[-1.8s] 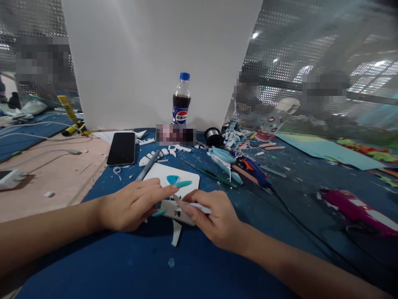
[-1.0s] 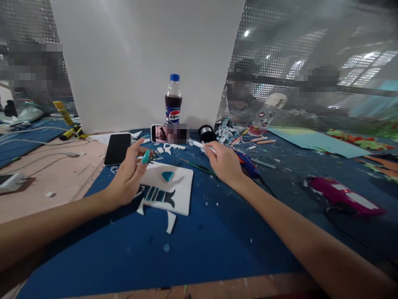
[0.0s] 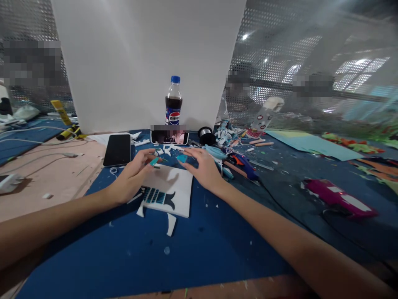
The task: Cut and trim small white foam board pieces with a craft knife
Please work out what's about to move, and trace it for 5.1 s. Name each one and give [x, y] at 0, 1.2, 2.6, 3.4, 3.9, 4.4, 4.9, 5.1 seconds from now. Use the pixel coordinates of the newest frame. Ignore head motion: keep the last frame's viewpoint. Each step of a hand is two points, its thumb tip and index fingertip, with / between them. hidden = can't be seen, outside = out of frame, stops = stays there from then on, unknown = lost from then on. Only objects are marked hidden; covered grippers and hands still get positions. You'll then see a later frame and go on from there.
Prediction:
white foam board with teal and black design: [168, 189] [172, 186] [169, 177] [165, 173] [170, 162] [168, 176] [175, 177] [177, 178]
green craft knife: hidden [198, 161] [202, 163] [192, 163] [212, 152] [196, 164] [208, 179] [208, 179]
left hand: [153, 162]/[157, 151] [158, 175]/[160, 156] [153, 169]/[155, 155] outside/[209, 272] [163, 194]/[173, 181] [137, 158]/[143, 142] [153, 173]/[157, 160] [153, 175]/[158, 161]
right hand: [183, 163]/[182, 149] [201, 165]/[202, 166] [193, 182]/[201, 173] [179, 195]/[187, 169] [196, 169]/[198, 156] [183, 175]/[200, 176] [205, 159]/[205, 155] [208, 162]/[206, 157]

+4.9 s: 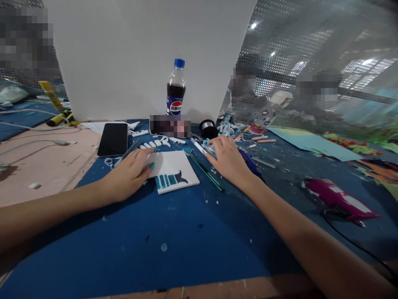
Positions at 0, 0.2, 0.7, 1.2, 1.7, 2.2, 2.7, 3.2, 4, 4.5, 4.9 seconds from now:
white foam board with teal and black design: [174, 171] [176, 172] [178, 178] [167, 175] stops
white marker with blue end: [199, 147] [202, 149] [201, 144] [168, 157] [189, 187] [190, 191] [194, 165] [181, 178] [175, 179] stops
left hand: [151, 165]/[155, 152] [151, 167]/[157, 153] [154, 171]/[161, 155] [146, 163]/[157, 150] [155, 179]/[162, 182] [158, 185]/[159, 192] [147, 156]/[153, 164] [152, 154]/[158, 164] [153, 155]/[156, 166] stops
right hand: [206, 153]/[207, 149] [209, 156]/[207, 151] [209, 155]/[203, 157] [193, 170]/[188, 173] [173, 181]/[163, 194] [186, 186]/[180, 215] [207, 158]/[192, 171] [167, 175]/[183, 181] [162, 178]/[177, 189] [161, 180]/[179, 189] [162, 182]/[179, 190]

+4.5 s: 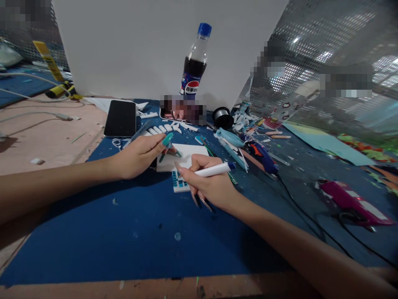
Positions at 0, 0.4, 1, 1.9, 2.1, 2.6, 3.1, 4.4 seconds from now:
white marker with blue end: [209, 171] [209, 171] [210, 173] [213, 171] [214, 170] [214, 171] [219, 170] [218, 171]
right hand: [178, 169]/[198, 181] [178, 171]/[198, 181] [178, 175]/[200, 184] [186, 165]/[203, 177] [185, 165]/[203, 178] [185, 169]/[205, 181] [191, 164]/[210, 178] [190, 168]/[211, 180]

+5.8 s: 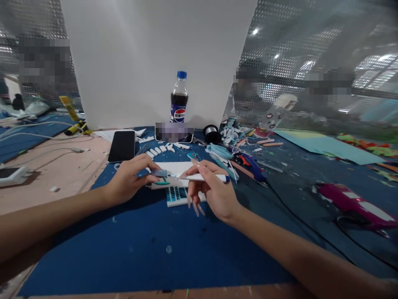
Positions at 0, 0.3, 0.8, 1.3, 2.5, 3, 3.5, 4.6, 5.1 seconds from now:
white foam board with teal and black design: [177, 180] [177, 180] [177, 180] [177, 180] [177, 180] [183, 183] [182, 185] [177, 172] [180, 213]
white marker with blue end: [204, 178] [193, 178] [188, 197] [184, 211] [160, 157] stops
green craft knife: [200, 167] [200, 167] [200, 167] [200, 167] [200, 167] [200, 167] hidden [211, 156] [208, 162]
clear marker cap: [160, 173] [161, 177] [165, 189] [162, 204] hidden hidden hidden hidden hidden
left hand: [160, 176]/[157, 173] [160, 178]/[158, 176] [155, 184]/[156, 190] [153, 205]/[155, 206] [148, 157]/[148, 158] [165, 191]/[170, 158] [161, 183]/[171, 163] [165, 187]/[167, 158] [176, 258]/[174, 178]
right hand: [198, 165]/[188, 176] [189, 172]/[189, 177] [182, 195]/[198, 207] [192, 209]/[206, 225] unknown

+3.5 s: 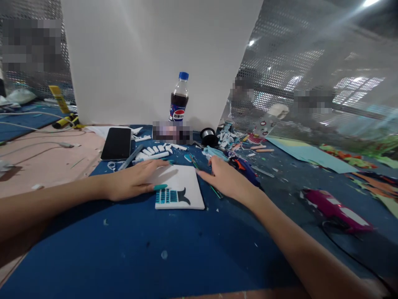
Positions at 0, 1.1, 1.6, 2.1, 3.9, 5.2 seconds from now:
white foam board with teal and black design: [178, 187] [176, 173] [177, 216] [177, 214] [185, 197] [179, 196]
green craft knife: hidden [210, 158] [206, 164] [209, 166] [207, 167] [188, 186]
left hand: [158, 184]/[169, 163] [163, 188]/[166, 158] [172, 263]/[173, 180] [155, 261]/[179, 185] [164, 228]/[166, 164] [169, 227]/[167, 171]

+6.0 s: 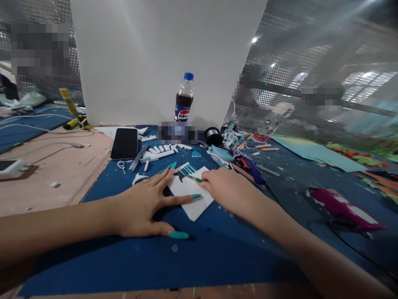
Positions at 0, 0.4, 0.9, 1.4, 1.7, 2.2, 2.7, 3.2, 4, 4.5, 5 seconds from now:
right hand: [204, 183]/[208, 190] [203, 184]/[203, 185] [205, 186]/[203, 186] [203, 186]/[201, 186] [202, 187]/[201, 185] [202, 187]/[201, 184] [205, 190]/[199, 182] [204, 185]/[203, 190] [213, 191]/[206, 198] [211, 192]/[205, 197] [214, 191]/[208, 200]

